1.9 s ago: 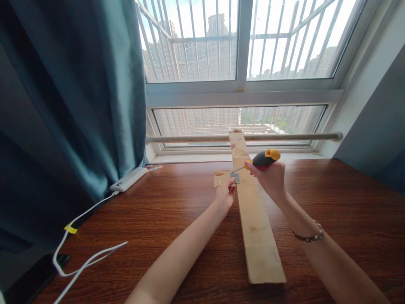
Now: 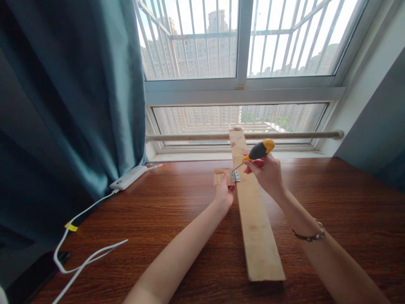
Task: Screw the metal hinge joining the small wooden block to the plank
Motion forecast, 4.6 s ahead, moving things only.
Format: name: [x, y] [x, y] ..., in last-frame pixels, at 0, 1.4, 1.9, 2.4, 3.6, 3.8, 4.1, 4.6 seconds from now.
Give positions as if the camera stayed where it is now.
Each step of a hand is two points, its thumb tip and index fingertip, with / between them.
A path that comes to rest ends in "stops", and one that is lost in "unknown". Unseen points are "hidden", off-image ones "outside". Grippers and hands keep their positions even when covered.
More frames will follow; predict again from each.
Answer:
left hand: [227, 173]/[228, 174] [227, 172]/[228, 172] [230, 174]/[229, 174] [235, 178]/[231, 175] stops
right hand: [244, 161]/[249, 156] [246, 163]/[246, 157] [244, 158]/[252, 166] [247, 163]/[247, 158] [248, 159]/[250, 154] [247, 160]/[249, 156] [246, 160]/[249, 156] [250, 157]/[255, 154]

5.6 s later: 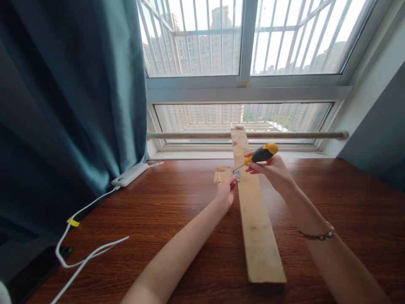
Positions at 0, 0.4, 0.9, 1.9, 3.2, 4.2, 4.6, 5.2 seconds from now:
black and yellow screwdriver: [255, 157] [263, 157] [261, 158] [297, 208] [278, 199] stops
small screw: hidden hidden hidden hidden [293, 202] [235, 175] stops
right hand: [247, 163]/[247, 158] [253, 155]/[256, 164] [251, 157]/[257, 165] [283, 196]/[286, 190] [296, 202]/[294, 203] [237, 175]/[234, 178] [236, 176]/[233, 179] [238, 175]/[236, 175]

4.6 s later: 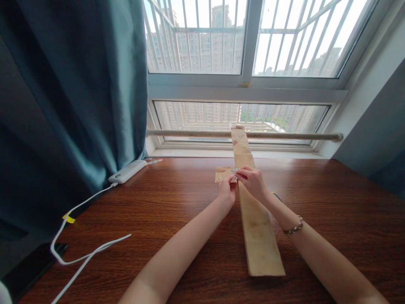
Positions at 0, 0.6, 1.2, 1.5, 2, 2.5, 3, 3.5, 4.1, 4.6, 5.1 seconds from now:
black and yellow screwdriver: [277, 196] [277, 196] [277, 196] [277, 196] [286, 219] [282, 190] [277, 155] [276, 155] [268, 158] [272, 162] [268, 162]
right hand: [237, 174]/[234, 176] [239, 173]/[236, 173] [240, 174]/[238, 175] [238, 175]/[234, 178] [274, 204]/[285, 206] unknown

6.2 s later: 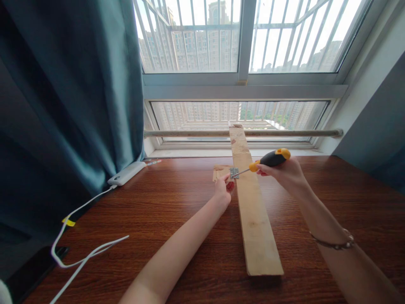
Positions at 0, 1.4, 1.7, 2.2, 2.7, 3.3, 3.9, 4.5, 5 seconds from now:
black and yellow screwdriver: [260, 164] [262, 161] [266, 160] [263, 161] [269, 161] [264, 164] [262, 169] stops
right hand: [256, 166]/[259, 164] [259, 157]/[262, 164] [264, 154]/[268, 162] [261, 158]/[264, 166] [267, 154]/[270, 164] [259, 160]/[261, 164] [255, 163]/[261, 169] [252, 166]/[255, 170] [253, 165]/[257, 168]

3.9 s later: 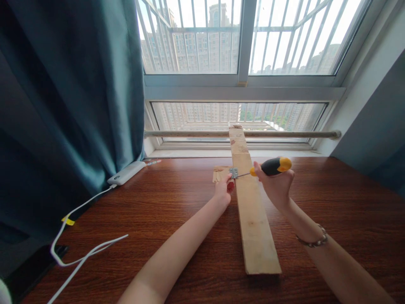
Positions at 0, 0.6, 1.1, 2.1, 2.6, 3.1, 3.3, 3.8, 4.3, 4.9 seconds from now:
black and yellow screwdriver: [261, 170] [257, 170] [258, 170] [257, 168] [265, 163] [263, 164] [261, 166] [263, 167] [270, 165] [291, 193]
right hand: [255, 163]/[260, 169] [251, 166]/[255, 171] [252, 165]/[256, 169] [251, 165]/[259, 167] [260, 158]/[262, 160] [258, 159]/[260, 162] [256, 161]/[262, 164] [259, 160]/[261, 166] [265, 156]/[268, 164] [275, 177]/[281, 178]

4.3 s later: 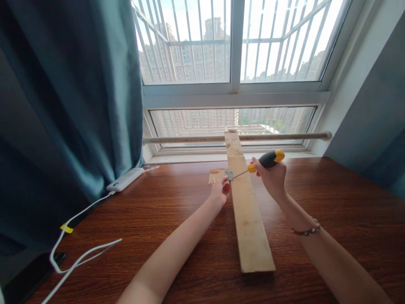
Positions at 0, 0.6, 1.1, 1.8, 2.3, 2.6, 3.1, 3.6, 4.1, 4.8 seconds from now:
black and yellow screwdriver: [258, 165] [285, 193] [285, 197] stops
small wooden block: [217, 177] [217, 175] [218, 176] [218, 175] [218, 176] [218, 178] [218, 176] [220, 173] [238, 169] [239, 172]
left hand: [228, 177]/[225, 177] [228, 176]/[225, 176] [228, 176]/[226, 176] [227, 177]/[226, 176] [221, 177]/[222, 178] [227, 187]/[224, 185] [231, 191]/[226, 181] [233, 192]/[230, 181] [235, 192]/[238, 178] [240, 194]/[240, 180]
right hand: [256, 157]/[259, 165] [270, 178]/[276, 179] [273, 184]/[278, 184] [272, 182]/[283, 181] [248, 185]/[250, 182] [250, 185]/[252, 177] [230, 209]/[227, 188] [232, 201]/[227, 187] [237, 202]/[230, 185] [250, 185]/[252, 174]

